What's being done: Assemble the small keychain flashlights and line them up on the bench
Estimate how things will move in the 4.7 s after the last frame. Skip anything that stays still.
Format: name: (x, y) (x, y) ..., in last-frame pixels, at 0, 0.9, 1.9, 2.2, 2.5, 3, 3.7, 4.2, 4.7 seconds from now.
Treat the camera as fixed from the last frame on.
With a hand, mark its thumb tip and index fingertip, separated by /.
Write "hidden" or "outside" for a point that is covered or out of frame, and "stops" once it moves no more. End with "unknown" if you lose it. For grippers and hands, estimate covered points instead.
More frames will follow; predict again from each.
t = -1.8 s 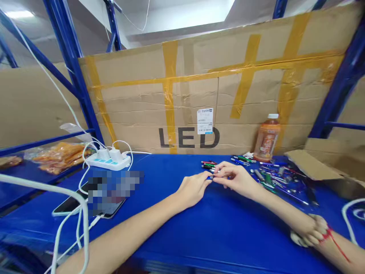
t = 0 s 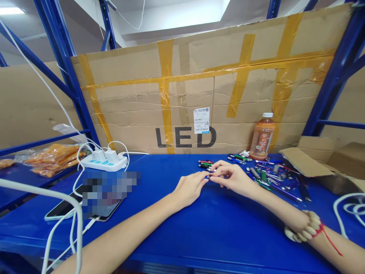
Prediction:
left hand: (207, 179)/(213, 176) (210, 184)/(214, 184) (206, 181)/(209, 177) (207, 180)/(211, 175) (208, 181)/(213, 175) (207, 178)/(213, 173) (209, 181)/(214, 177) (208, 181)/(212, 179) (208, 180)/(211, 180)
right hand: (210, 178)/(213, 181) (212, 184)/(217, 187) (208, 179)/(211, 183) (207, 174)/(211, 182) (208, 174)/(214, 182) (211, 175)/(209, 172) (213, 178)/(210, 177) (214, 179)/(212, 180) (213, 179)/(212, 180)

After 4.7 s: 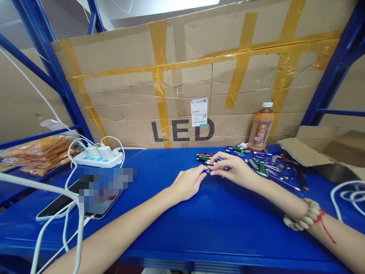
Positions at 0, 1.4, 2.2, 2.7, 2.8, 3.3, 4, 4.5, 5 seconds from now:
left hand: (206, 174)/(209, 173) (205, 173)/(209, 174) (204, 176)/(208, 176) (204, 176)/(207, 174) (205, 175)/(207, 173) (205, 173)/(209, 170) (205, 173)/(212, 167) (205, 173)/(210, 169) (202, 171)/(207, 168)
right hand: (211, 172)/(210, 173) (211, 173)/(210, 173) (207, 176)/(211, 179) (205, 171)/(210, 177) (204, 172)/(210, 175) (205, 168)/(210, 175) (205, 167)/(211, 175) (205, 167)/(210, 175) (204, 170)/(208, 173)

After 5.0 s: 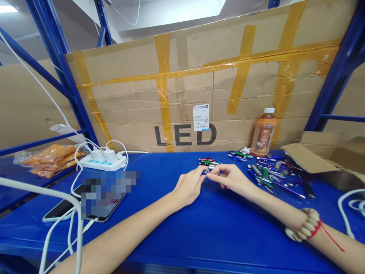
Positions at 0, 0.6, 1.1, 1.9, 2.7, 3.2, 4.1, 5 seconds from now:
small blue keychain flashlight: (205, 173) (206, 173) (206, 174) (208, 180) (207, 175) (208, 174) (209, 179) (208, 174)
left hand: (204, 176)/(209, 173) (205, 176)/(207, 178) (206, 176)/(211, 172) (208, 181)/(211, 181) (207, 178)/(211, 175) (207, 176)/(212, 174) (208, 181)/(212, 179) (206, 176)/(214, 171)
right hand: (207, 175)/(210, 178) (209, 175)/(209, 176) (210, 176)/(211, 176) (209, 181)/(216, 184) (210, 177)/(214, 180) (211, 175)/(211, 175) (208, 178)/(215, 185) (212, 176)/(212, 175)

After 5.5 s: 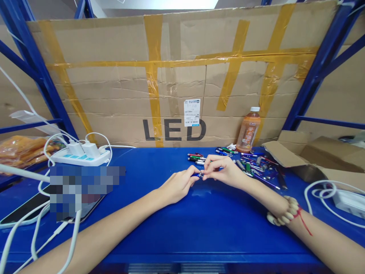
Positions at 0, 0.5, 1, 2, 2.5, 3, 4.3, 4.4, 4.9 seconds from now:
left hand: (197, 177)/(200, 177) (196, 178)/(198, 181) (196, 177)/(196, 179) (197, 175)/(202, 168) (197, 174)/(202, 171) (196, 174)/(200, 173) stops
right hand: (202, 177)/(204, 179) (200, 180)/(207, 180) (198, 177)/(205, 179) (197, 172)/(201, 175) (197, 172)/(199, 173) (198, 173)/(198, 173) (202, 174)/(201, 176) stops

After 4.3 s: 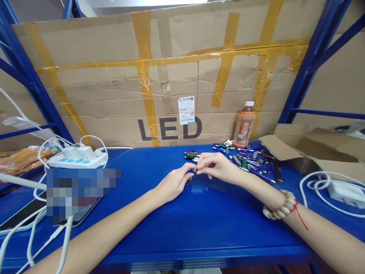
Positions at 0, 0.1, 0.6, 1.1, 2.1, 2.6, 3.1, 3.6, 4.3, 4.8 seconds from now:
left hand: (192, 173)/(196, 173) (192, 174)/(197, 173) (192, 174)/(197, 172) (192, 174)/(196, 170) (192, 171)/(194, 169) (192, 175)/(195, 173) (191, 173)/(194, 172) (192, 173)/(196, 168) (188, 169)/(195, 164) (191, 174)/(193, 175)
right hand: (197, 172)/(196, 174) (197, 174)/(197, 174) (196, 172)/(196, 174) (198, 170)/(196, 174) (198, 168)/(195, 170) (199, 172)/(199, 176) (195, 172)/(200, 177) (192, 169)/(200, 176) (192, 169)/(195, 165) (194, 172)/(196, 174)

